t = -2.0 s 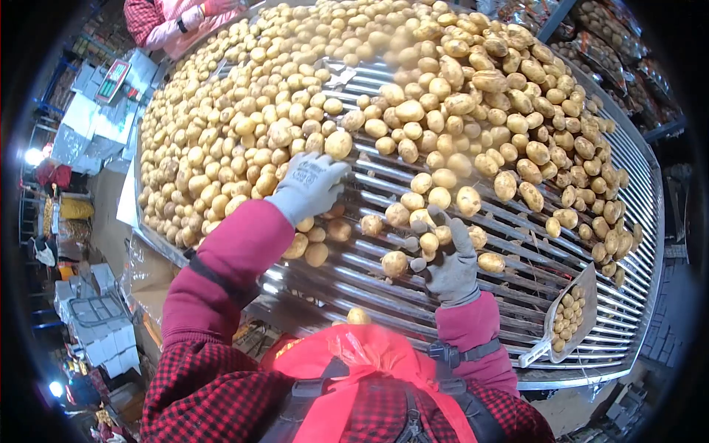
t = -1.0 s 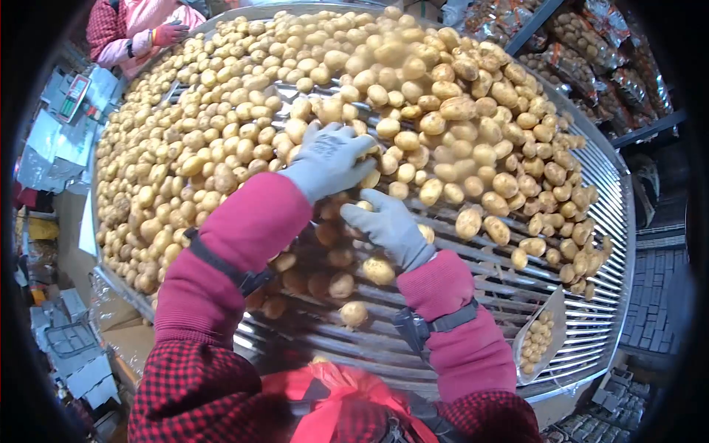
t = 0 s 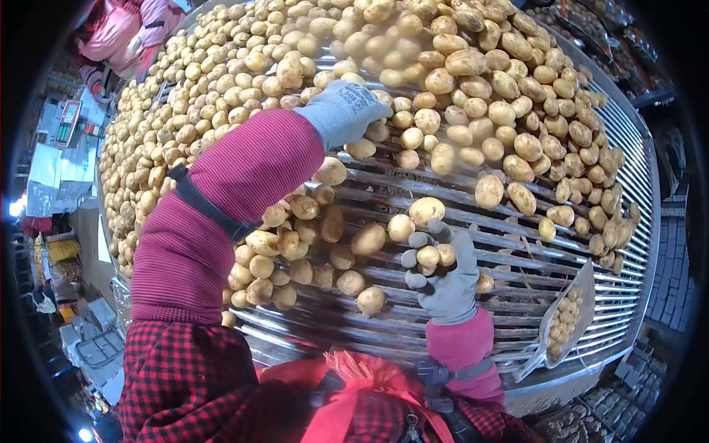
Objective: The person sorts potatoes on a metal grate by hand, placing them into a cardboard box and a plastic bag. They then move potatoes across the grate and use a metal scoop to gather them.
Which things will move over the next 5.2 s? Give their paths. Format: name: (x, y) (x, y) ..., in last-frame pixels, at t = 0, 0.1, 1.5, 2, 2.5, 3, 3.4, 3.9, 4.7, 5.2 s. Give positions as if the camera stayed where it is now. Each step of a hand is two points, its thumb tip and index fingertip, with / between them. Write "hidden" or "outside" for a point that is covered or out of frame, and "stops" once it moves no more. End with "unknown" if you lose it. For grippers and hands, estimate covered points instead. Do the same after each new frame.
handful of small potatoes: (434, 257) (435, 258) (430, 243) (432, 250) (433, 250) (447, 251) (598, 303) hidden hidden hidden
oblong blemished potato: hidden hidden hidden hidden hidden hidden hidden (288, 186) (251, 381) (278, 425)
left hand: (367, 126)/(389, 111) (368, 128)/(391, 114) (440, 192)/(441, 173) (333, 175)/(328, 138) (493, 83)/(494, 53) (355, 106)/(353, 83) (282, 150)/(273, 121) (299, 201)/(288, 149) (264, 393)/(243, 364) (275, 425)/(270, 421)
right hand: (467, 230)/(428, 223) (468, 231)/(427, 223) (479, 229)/(438, 215) (463, 226)/(435, 210) (464, 227)/(431, 215) (480, 229)/(447, 215) (616, 300)/(612, 286) (589, 308)/(598, 288) (257, 350)/(252, 339) (261, 349)/(260, 338)

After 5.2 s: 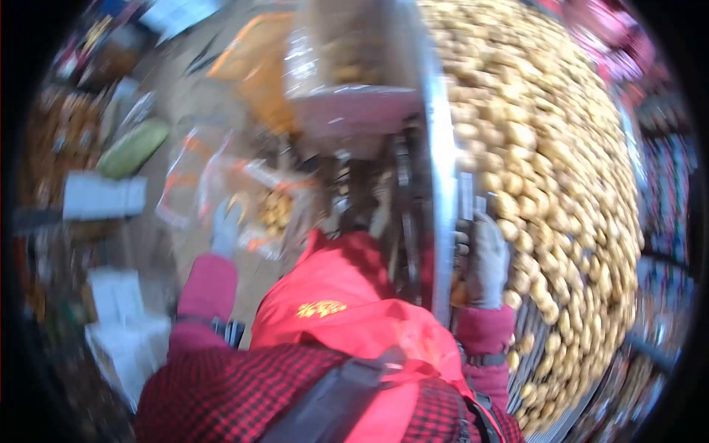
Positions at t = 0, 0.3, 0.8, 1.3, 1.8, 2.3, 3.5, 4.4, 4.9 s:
left hand: (237, 205)/(235, 195) (253, 167)/(242, 149) (562, 175)/(582, 156) (570, 114)/(576, 99) (611, 194)/(620, 185) (600, 207)/(604, 204) (622, 259)/(626, 256) (604, 290)/(612, 284) (589, 293)/(593, 278)
right hand: (482, 222)/(474, 212) (493, 242)/(485, 229) (524, 258)/(510, 243) (523, 257)/(510, 243) (591, 251)/(584, 231) (587, 282)/(588, 257) (592, 281)/(586, 251) (590, 280)/(591, 255) (591, 277)/(593, 257)

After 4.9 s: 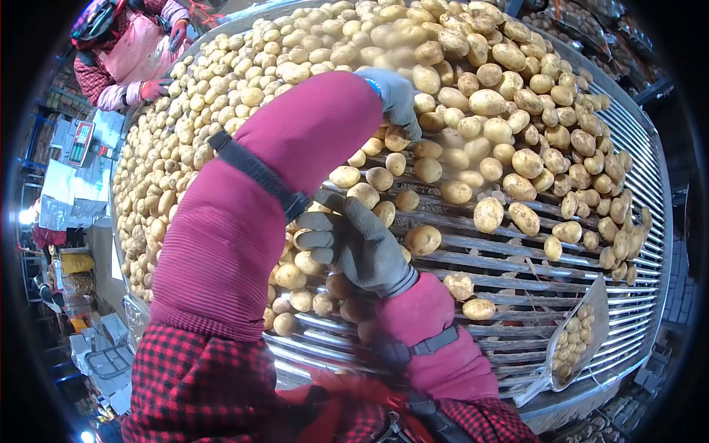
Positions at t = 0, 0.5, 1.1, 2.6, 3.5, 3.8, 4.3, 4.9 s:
large oval yellow potato: hidden hidden (151, 254) (151, 254) (151, 254) (151, 254) (151, 254) (187, 181)
left hand: (415, 136)/(398, 117) (370, 183)/(365, 144) (146, 363)/(149, 354) (162, 331)/(155, 332) (199, 344)/(200, 344) (141, 298)/(126, 283) (158, 200)/(148, 183) (190, 180)/(188, 151)
right hand: (348, 198)/(313, 195) (357, 196)/(319, 197) (349, 199)/(305, 196) (300, 260)/(298, 233) (302, 258)/(297, 235) (305, 255)/(296, 234) (298, 259)/(285, 240) (296, 257)/(285, 240)

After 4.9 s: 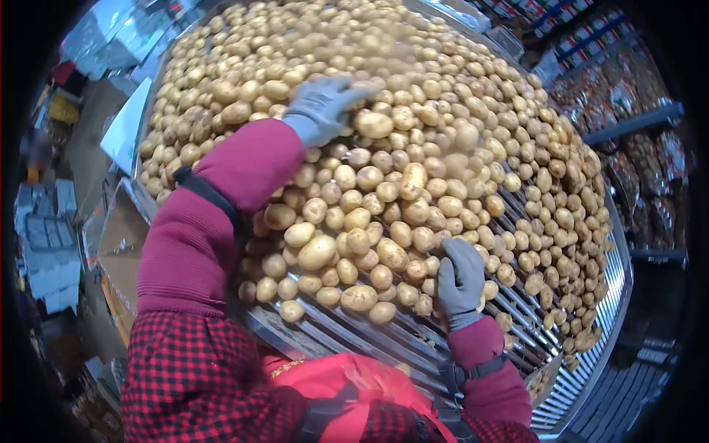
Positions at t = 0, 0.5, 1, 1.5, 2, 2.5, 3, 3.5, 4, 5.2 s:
oval tan potato: hidden hidden (408, 148) (136, 275) hidden hidden hidden hidden hidden hidden
left hand: (347, 116)/(371, 91) (460, 144)/(484, 138) (395, 160)/(419, 130) (148, 275)/(130, 257) (343, 299)/(376, 280) (333, 136)/(347, 111) (334, 292)/(346, 270) (331, 279)/(337, 270) (333, 278)/(336, 267) (497, 361)/(505, 358)
right hand: (447, 262)/(448, 244) (449, 260)/(451, 243) (450, 260)/(451, 245) (446, 263)/(447, 246) (438, 285)/(444, 264) (441, 346)/(448, 324) (442, 341)/(451, 323) (401, 333)/(400, 317) (383, 317)/(386, 300) (552, 419)/(554, 409)

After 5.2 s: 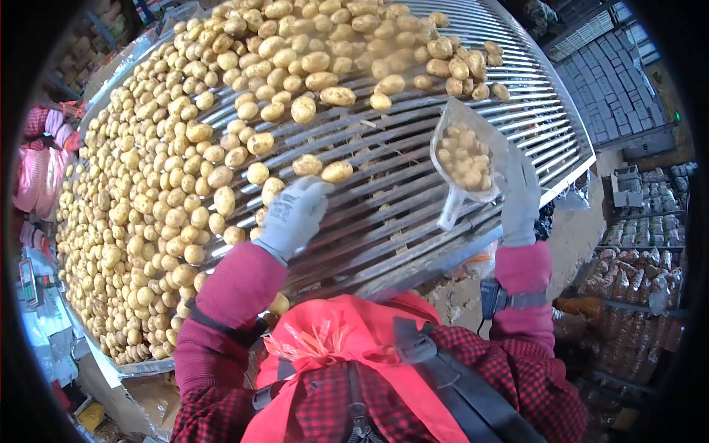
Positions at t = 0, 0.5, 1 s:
tiny round potato: hidden (454, 190) (487, 215)
left hand: (324, 201)/(331, 189) (409, 211)/(424, 164) (233, 232)/(223, 201)
right hand: (517, 161)/(511, 149) (461, 187)/(449, 162) (509, 206)/(493, 213)

